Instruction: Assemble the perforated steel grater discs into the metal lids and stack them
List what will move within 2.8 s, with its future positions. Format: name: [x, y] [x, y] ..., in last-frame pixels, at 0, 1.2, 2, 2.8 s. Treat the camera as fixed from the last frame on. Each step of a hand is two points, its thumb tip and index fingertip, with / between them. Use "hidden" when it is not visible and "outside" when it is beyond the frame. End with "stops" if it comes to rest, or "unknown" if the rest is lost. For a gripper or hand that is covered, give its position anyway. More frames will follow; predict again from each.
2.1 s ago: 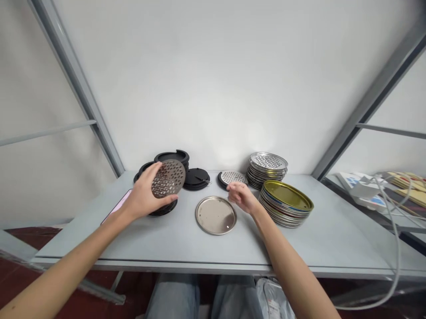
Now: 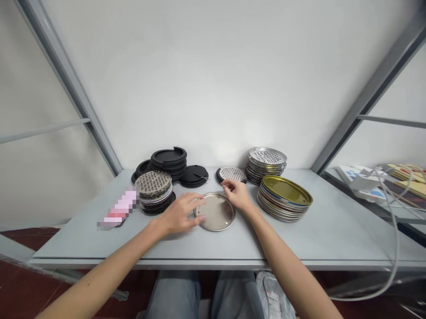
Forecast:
round silver metal lid: [216, 212] [208, 186] [208, 186] [286, 172]
left hand: [201, 218]/[207, 202] [194, 197]/[203, 186] [187, 185]/[198, 182] [187, 182]/[195, 178]
right hand: [224, 187]/[221, 186] [223, 177]/[219, 183] [229, 177]/[217, 177] [311, 175]/[303, 175]

